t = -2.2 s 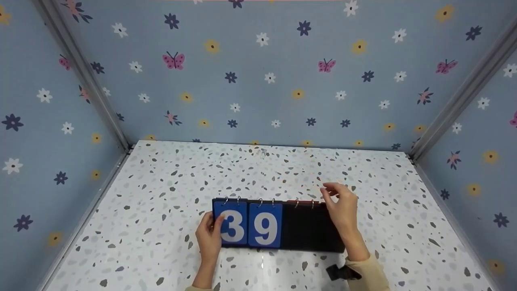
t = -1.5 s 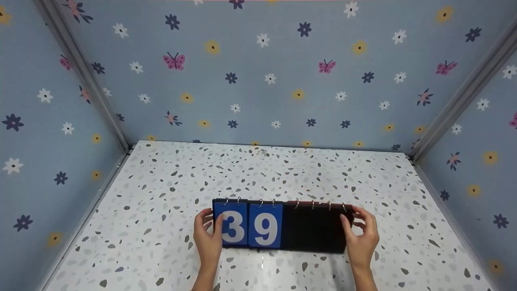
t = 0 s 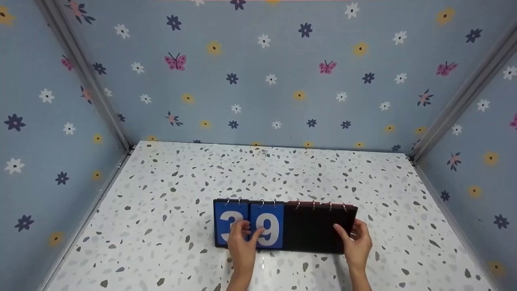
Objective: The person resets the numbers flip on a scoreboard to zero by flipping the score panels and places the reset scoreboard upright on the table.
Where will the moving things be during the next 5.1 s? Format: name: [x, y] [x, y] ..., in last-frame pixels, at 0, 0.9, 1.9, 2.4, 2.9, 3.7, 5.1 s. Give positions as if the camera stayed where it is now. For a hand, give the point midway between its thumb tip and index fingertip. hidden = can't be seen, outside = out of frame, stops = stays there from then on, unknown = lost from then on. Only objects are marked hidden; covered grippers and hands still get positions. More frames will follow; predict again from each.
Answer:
blue number card 9: [267, 226] [267, 230] [266, 229] [268, 205] [271, 180] [268, 175] hidden
left hand: [252, 221] [248, 223] [248, 219] [249, 198] [255, 176] [254, 170] [250, 172]

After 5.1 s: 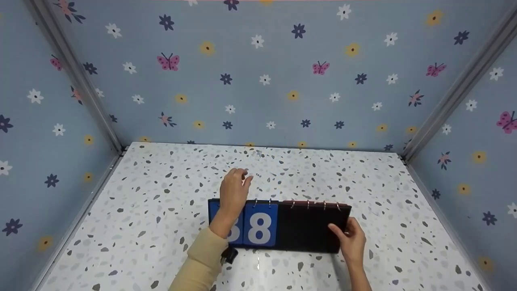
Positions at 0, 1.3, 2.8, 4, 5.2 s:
blue number card 8: [260, 225] [262, 225] [262, 233] [265, 179] hidden
left hand: [245, 172] [246, 218] [240, 217] [247, 178] [244, 184]

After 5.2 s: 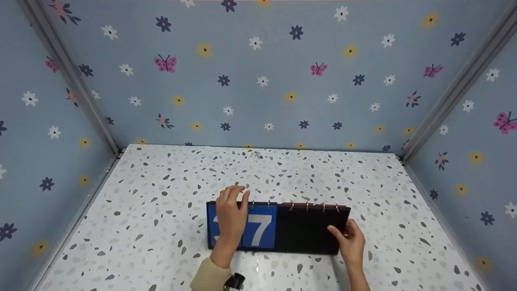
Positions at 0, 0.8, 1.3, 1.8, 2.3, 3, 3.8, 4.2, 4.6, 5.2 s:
blue number card 7: [259, 227] [259, 227] [261, 228] [260, 231] [259, 238] [262, 216] [263, 178] [260, 178] [259, 195] hidden
left hand: [243, 186] [245, 218] [246, 221] [244, 222] [244, 222] [240, 210] [244, 176] [244, 176] [243, 181] [240, 193]

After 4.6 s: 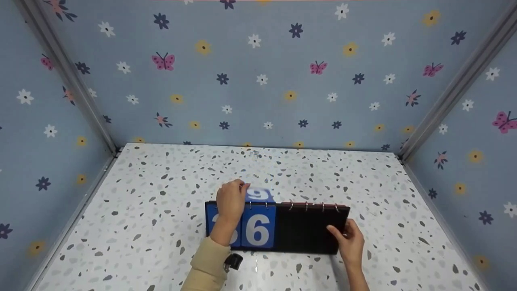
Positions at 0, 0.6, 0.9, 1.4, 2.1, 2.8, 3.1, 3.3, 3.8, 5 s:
blue number card 6: [258, 226] [258, 226] [258, 226] [258, 226] [260, 230] [259, 238] [261, 237] [261, 235] [262, 208] [260, 177]
left hand: [242, 181] [239, 193] [239, 208] [243, 221] [244, 224] [243, 226] [239, 222] [240, 221] [243, 201] [243, 172]

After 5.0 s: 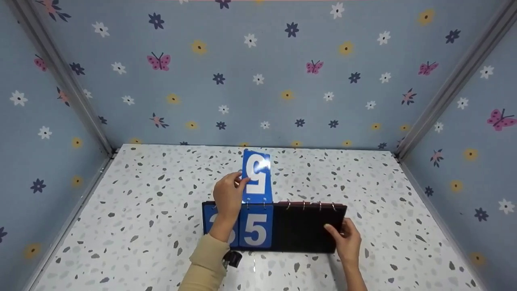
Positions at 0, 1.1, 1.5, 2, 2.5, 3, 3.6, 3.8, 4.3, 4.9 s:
blue number card 5: [256, 227] [256, 227] [256, 227] [258, 227] [259, 230] [255, 236] [257, 236] [255, 235] [259, 215] [261, 182]
left hand: [240, 172] [237, 200] [238, 211] [241, 219] [241, 220] [237, 219] [234, 218] [236, 218] [237, 204] [242, 182]

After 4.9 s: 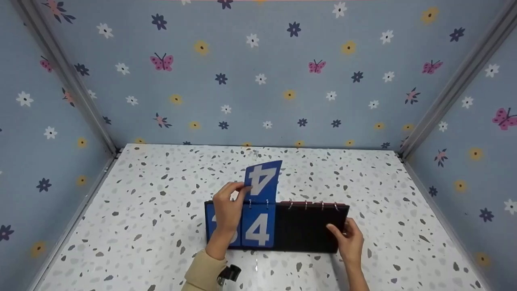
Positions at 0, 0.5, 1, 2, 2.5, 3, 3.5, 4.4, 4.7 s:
blue number card 4: [258, 226] [258, 226] [258, 226] [258, 226] [258, 226] [260, 229] [258, 232] [259, 232] [262, 214]
left hand: [244, 182] [243, 175] [244, 179] [239, 203] [241, 217] [243, 221] [242, 221] [239, 218] [238, 207]

